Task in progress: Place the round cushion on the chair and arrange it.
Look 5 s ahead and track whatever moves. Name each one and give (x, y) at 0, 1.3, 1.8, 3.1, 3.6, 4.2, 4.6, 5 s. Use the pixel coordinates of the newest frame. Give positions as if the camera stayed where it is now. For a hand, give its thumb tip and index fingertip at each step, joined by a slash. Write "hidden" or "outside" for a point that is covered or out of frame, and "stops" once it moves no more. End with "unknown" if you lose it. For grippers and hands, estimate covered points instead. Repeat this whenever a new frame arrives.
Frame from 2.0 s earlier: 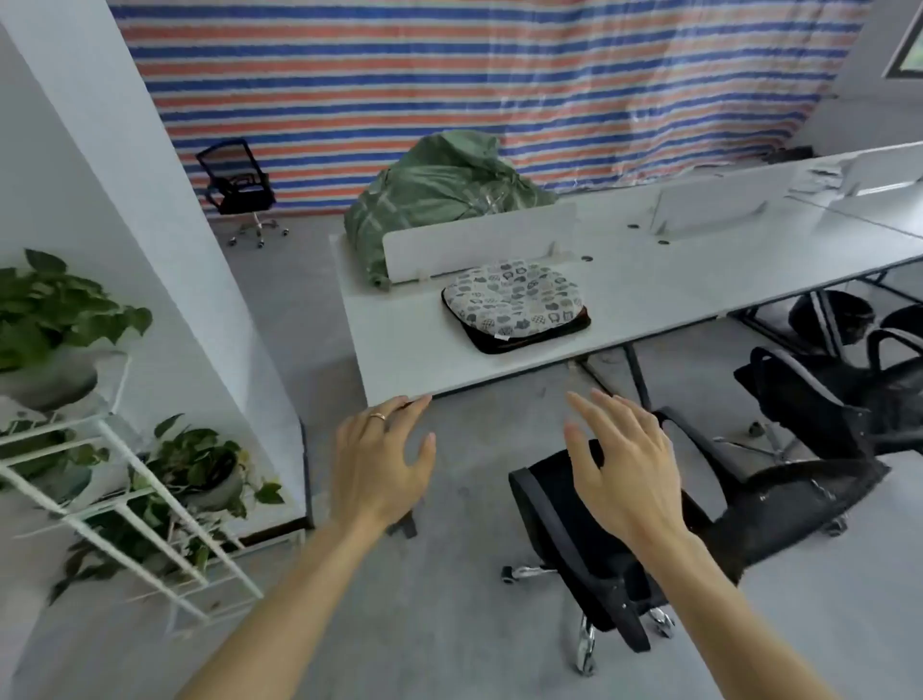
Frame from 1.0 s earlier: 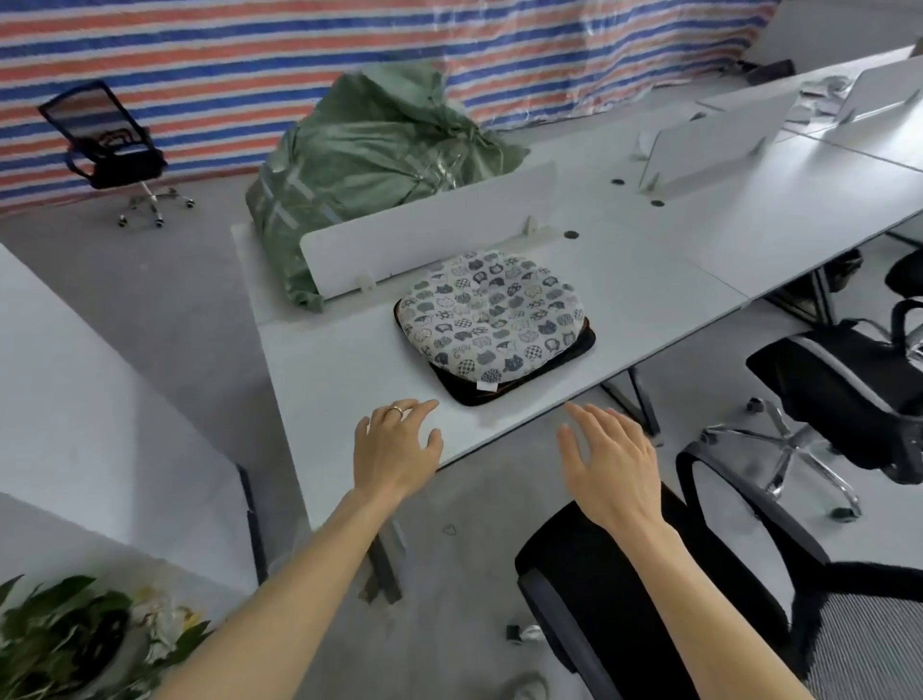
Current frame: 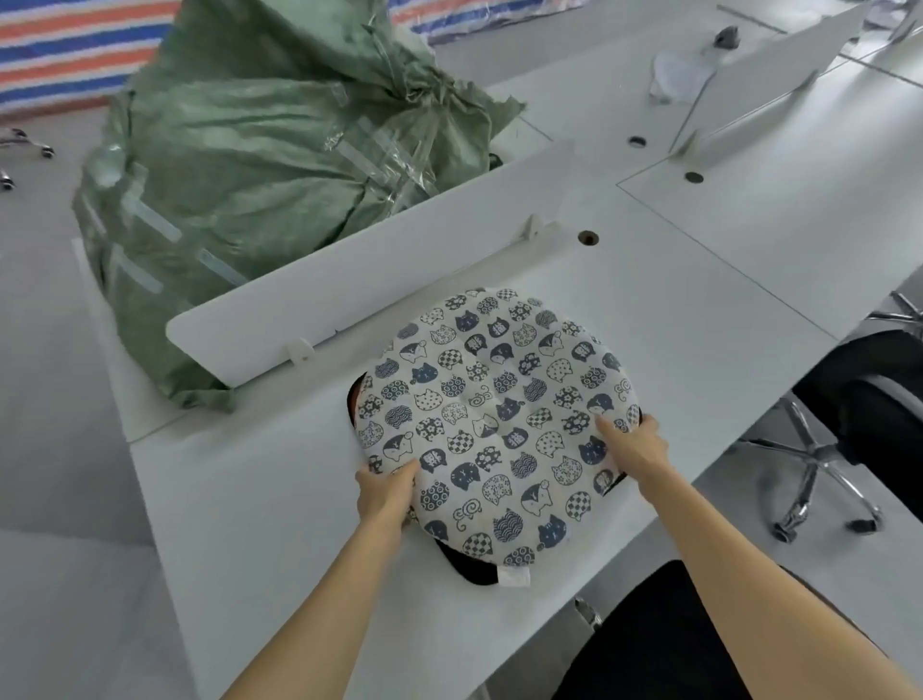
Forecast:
round white cat-pattern cushion: (496, 421) outside outside outside outside outside outside outside
left hand: (418, 461)/(377, 467) outside outside outside outside outside outside outside
right hand: (591, 412)/(633, 422) outside outside outside outside/(798, 655) outside/(796, 661) outside/(743, 672) outside/(736, 670)

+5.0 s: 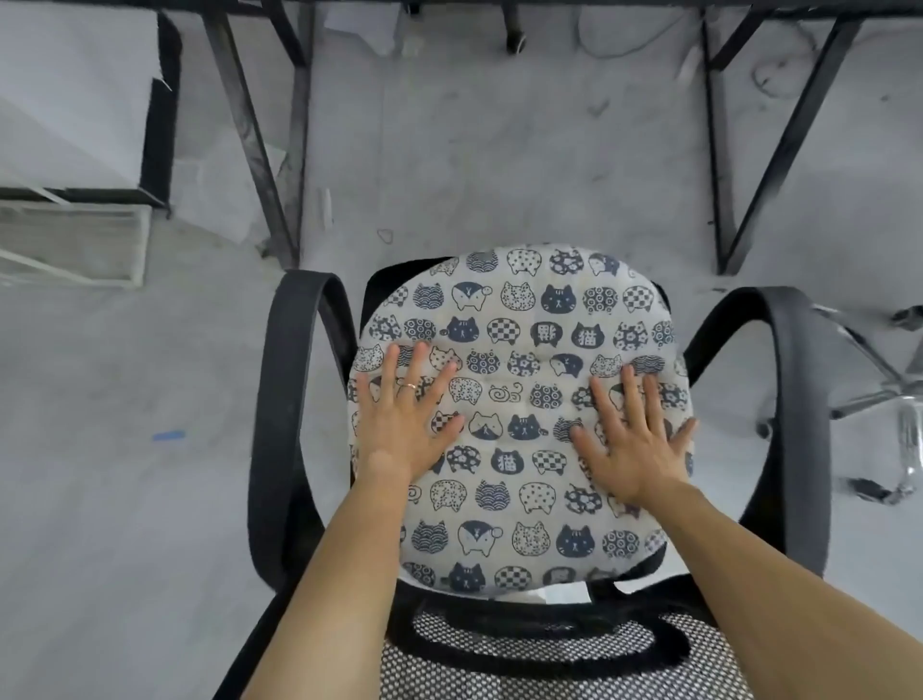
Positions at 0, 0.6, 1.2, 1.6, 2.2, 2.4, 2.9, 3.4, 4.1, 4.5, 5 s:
round white cat-pattern cushion: (519, 416) (518, 422) (519, 419) (521, 415) (518, 410) (516, 412) (509, 417) (515, 416) (511, 413) (513, 413) (523, 365)
left hand: (461, 412)/(445, 357) (517, 304)/(520, 258) (502, 362)/(485, 302) (475, 553)/(441, 426) (465, 461)/(387, 402) (434, 464)/(343, 455) (388, 437)/(339, 415) (395, 442)/(351, 430) (455, 452)/(386, 396) (437, 467)/(390, 403) outside/(580, 581)
right hand: (574, 423)/(598, 375) (551, 299)/(561, 256) (529, 371)/(568, 308) (506, 566)/(544, 451) (581, 432)/(626, 396) (635, 419)/(710, 387) (625, 475)/(678, 467) (643, 459)/(690, 442) (633, 450)/(685, 431) (642, 466)/(698, 429) (922, 683)/(880, 542)

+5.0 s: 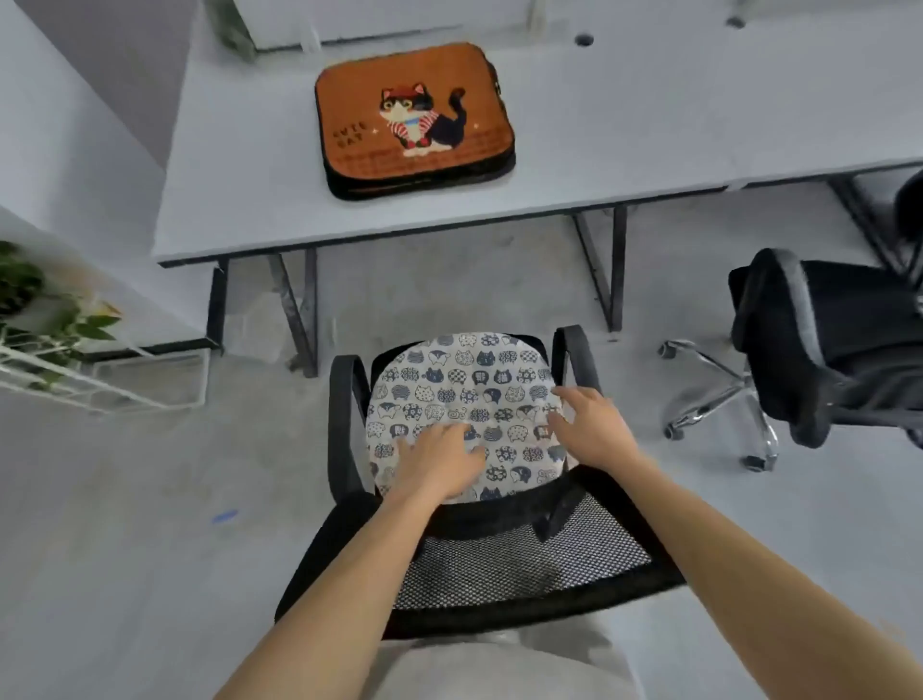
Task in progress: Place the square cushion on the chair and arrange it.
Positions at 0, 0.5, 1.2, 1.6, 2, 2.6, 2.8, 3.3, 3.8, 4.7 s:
square orange cat cushion: (414, 113) (414, 113) (414, 113) (414, 113) (414, 113) (414, 108) (419, 106) (430, 33) (606, 118) (674, 192)
left hand: (483, 446)/(467, 424) (710, 279)/(680, 225) (708, 153)/(677, 97) (564, 129)/(539, 103) (529, 140)/(508, 117) (505, 158)/(490, 152) (503, 138)/(487, 139) (504, 1)/(492, 8) (696, 106)/(684, 109) (592, 183)/(561, 191)
right hand: (551, 412)/(552, 386) (889, 293)/(864, 235) outside/(913, 48) (700, 87)/(686, 75) (626, 131)/(620, 118) (619, 147)/(619, 125) (619, 146)/(618, 127) (612, 137)/(614, 131) (672, 86)/(666, 104) (763, 197)/(755, 194)

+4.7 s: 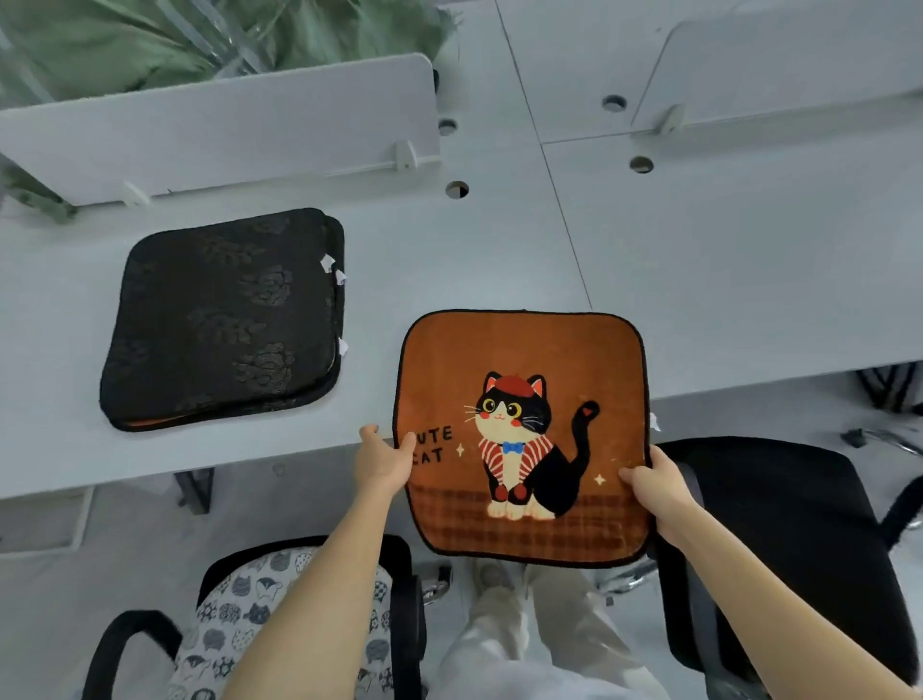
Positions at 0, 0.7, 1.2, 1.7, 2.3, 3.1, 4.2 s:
square orange cat cushion: (522, 436) (893, 563) outside outside outside (837, 558) (780, 555)
left hand: (410, 434)/(382, 429) (709, 437)/(713, 440) outside (884, 630)/(815, 569) (808, 593)/(790, 562) (747, 574)/(734, 537) (701, 576)/(695, 552)
right hand: (624, 467)/(622, 451) outside outside outside outside outside (894, 586)/(886, 560)

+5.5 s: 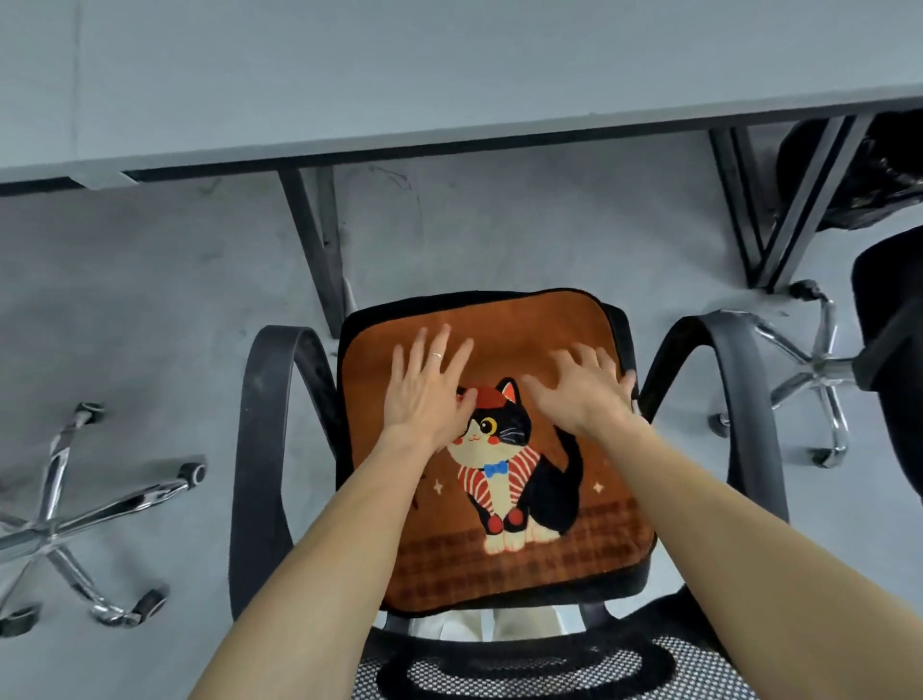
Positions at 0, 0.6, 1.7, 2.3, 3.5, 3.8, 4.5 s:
left hand: (474, 384)/(465, 334) (444, 390)/(411, 339) (372, 492)/(341, 483) (352, 460)/(345, 458) (430, 471)/(384, 433) (444, 492)/(384, 432) (443, 487)/(385, 431)
right hand: (525, 371)/(553, 349) (529, 360)/(580, 328) (604, 486)/(651, 472) (627, 506)/(642, 502) (605, 501)/(638, 484) (585, 486)/(642, 469) (596, 470)/(640, 447)

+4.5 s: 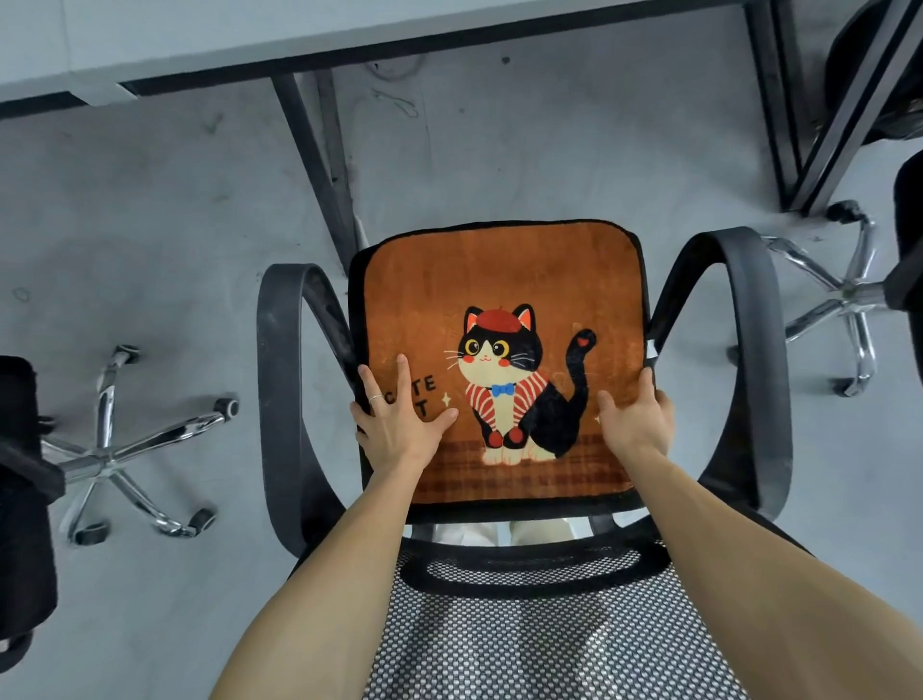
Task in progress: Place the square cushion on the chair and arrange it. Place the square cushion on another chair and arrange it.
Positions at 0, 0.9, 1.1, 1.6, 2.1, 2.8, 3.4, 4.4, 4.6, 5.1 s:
left hand: (456, 407)/(399, 356) (432, 467)/(398, 403) (442, 533)/(403, 424) unknown
right hand: (606, 389)/(651, 368) (606, 454)/(610, 415) (593, 491)/(598, 412) unknown

